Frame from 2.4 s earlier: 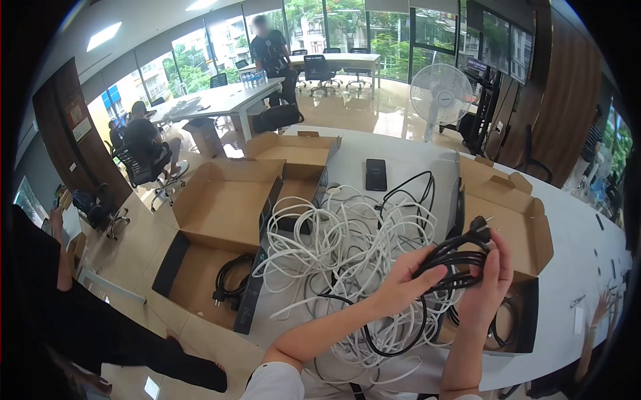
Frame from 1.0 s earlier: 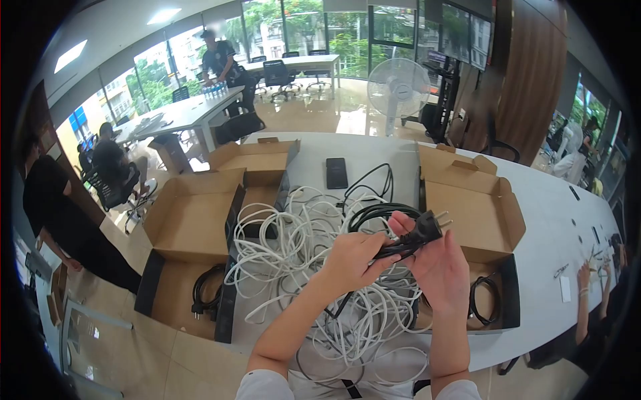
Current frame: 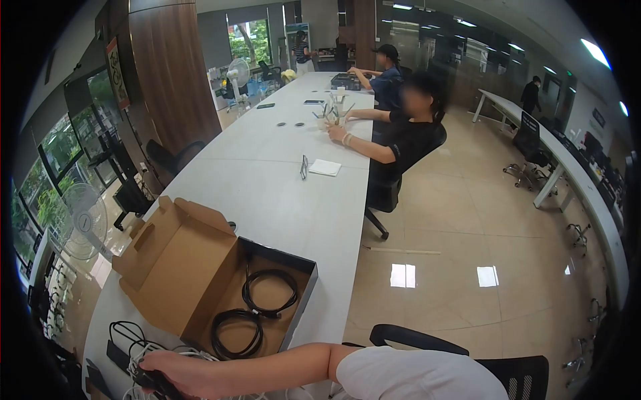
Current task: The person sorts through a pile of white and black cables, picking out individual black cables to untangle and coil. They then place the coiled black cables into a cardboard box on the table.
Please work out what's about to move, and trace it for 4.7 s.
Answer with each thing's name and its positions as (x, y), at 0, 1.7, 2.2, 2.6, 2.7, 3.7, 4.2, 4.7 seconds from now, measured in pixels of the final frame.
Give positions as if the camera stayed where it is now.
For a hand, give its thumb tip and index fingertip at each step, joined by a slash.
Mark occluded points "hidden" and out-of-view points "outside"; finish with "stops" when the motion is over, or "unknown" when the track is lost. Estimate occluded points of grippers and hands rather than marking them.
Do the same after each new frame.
thick black power cord with plug: (155, 382) hidden hidden hidden outside hidden hidden outside

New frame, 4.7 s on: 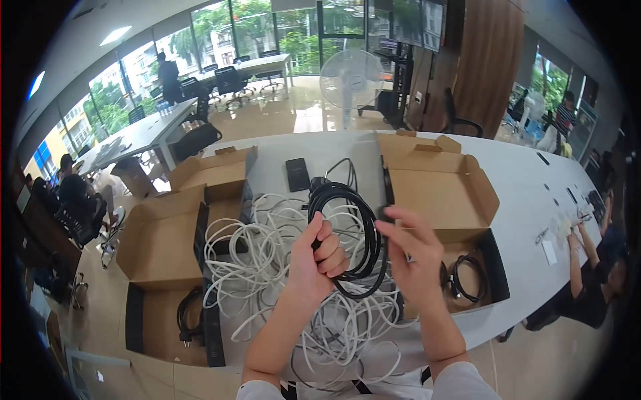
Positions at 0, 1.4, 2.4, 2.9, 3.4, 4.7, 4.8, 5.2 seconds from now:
thick black power cord with plug: (346, 235) (353, 242) hidden hidden (359, 218) (402, 241) (405, 243) (325, 342)
left hand: (314, 214)/(318, 240) (307, 248)/(324, 273) unknown
right hand: (386, 247)/(376, 227) (371, 257)/(357, 252) unknown

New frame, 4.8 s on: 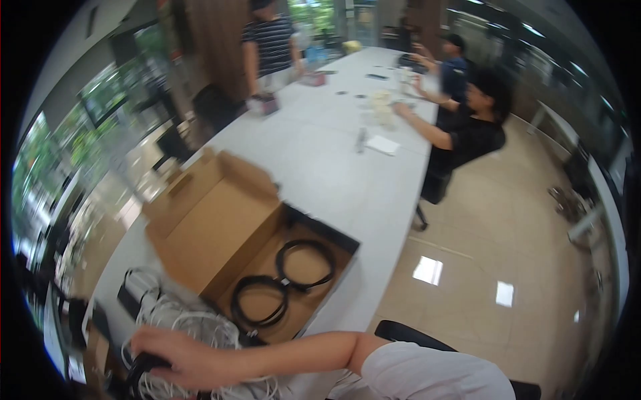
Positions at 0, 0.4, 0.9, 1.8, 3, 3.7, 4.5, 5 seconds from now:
thick black power cord with plug: (145, 372) outside hidden hidden hidden hidden hidden hidden
left hand: outside/(172, 399) outside unknown
right hand: (163, 374)/(146, 357) outside outside outside outside (326, 354)/(321, 347) (339, 368)/(338, 369) (466, 396)/outside

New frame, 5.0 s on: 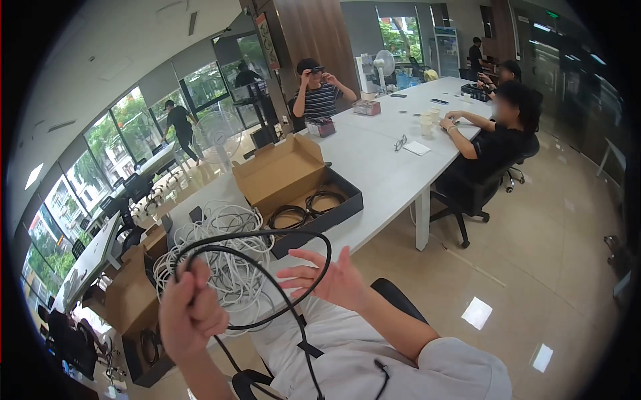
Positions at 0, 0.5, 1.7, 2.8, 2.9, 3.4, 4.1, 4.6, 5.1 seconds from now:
thin black data cable: (262, 275) (273, 256) (386, 272) (200, 232) (192, 241) (192, 262) (194, 267) (223, 277) (209, 284)
left hand: (178, 269)/(198, 284) (226, 234)/(237, 241) (297, 339)/(291, 320) (272, 306)/(297, 319) (258, 305)/(286, 319) (220, 315)/(237, 319) (198, 294)/(202, 304) (224, 289)/(225, 283) (201, 293)/(205, 283)
right hand: (347, 244)/(293, 250) (318, 232)/(306, 239) (464, 193)/(461, 191) (168, 153)/(179, 149) (139, 187)/(152, 172) (211, 214)/(200, 192) (270, 309)/(256, 295) (319, 249)/(318, 246) (268, 299)/(260, 303)

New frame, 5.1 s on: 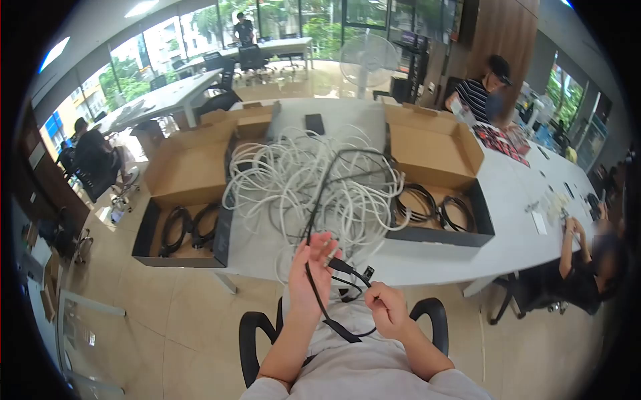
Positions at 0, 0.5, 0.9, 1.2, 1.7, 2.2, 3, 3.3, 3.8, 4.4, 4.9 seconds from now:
thin black data cable: (325, 245) (355, 252) (423, 271) (426, 285) (388, 282) (399, 298) (416, 296) (392, 287) (387, 299) (383, 294) (341, 271)
left hand: (304, 246)/(315, 235) (340, 261)/(346, 248) (417, 295)/(424, 285) (412, 329)/(427, 321) (343, 319)/(337, 316) (350, 297)/(346, 288) (384, 323)/(381, 310) (370, 313)/(363, 314) (376, 303)/(369, 313) (337, 257)/(338, 276) (312, 262)/(321, 261)
right hand: (381, 304)/(372, 304) (371, 310)/(366, 307) (466, 300)/(484, 282) (461, 305)/(456, 278) (392, 297)/(374, 274) (402, 310)/(388, 302) (399, 322)/(400, 319) (374, 313)/(376, 310) (407, 287)/(398, 292) (415, 288)/(410, 290) (370, 296)/(353, 297)

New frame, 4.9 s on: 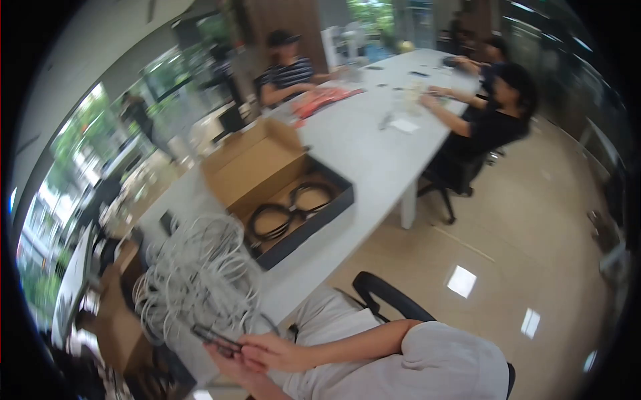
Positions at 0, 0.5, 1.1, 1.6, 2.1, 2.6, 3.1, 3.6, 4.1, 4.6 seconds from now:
thin black data cable: (222, 340) (257, 284) (360, 221) (355, 201) (380, 200) (376, 231) (378, 199) (411, 171) (443, 169) (475, 200)
long white cable: hidden hidden (246, 313) (246, 313) (243, 311) (230, 306) (219, 314) (204, 345) (234, 330) (234, 330)
left hand: (205, 347)/(215, 340) (232, 327)/(235, 309) (245, 318)/(226, 303) (282, 294)/(263, 276) (281, 286)/(271, 283) (272, 290)/(270, 292) (233, 312)/(229, 302) (179, 339)/(181, 336) (209, 345)/(194, 335) (275, 332)/(271, 322)
right hand: (246, 347)/(241, 353) (293, 263)/(290, 284) (416, 224)/(390, 241) (408, 202)/(388, 225) (437, 200)/(415, 222) (419, 259)/(416, 242) (423, 214)/(413, 215) (449, 159)/(438, 167) (476, 170)/(463, 181) (507, 206)/(491, 208)

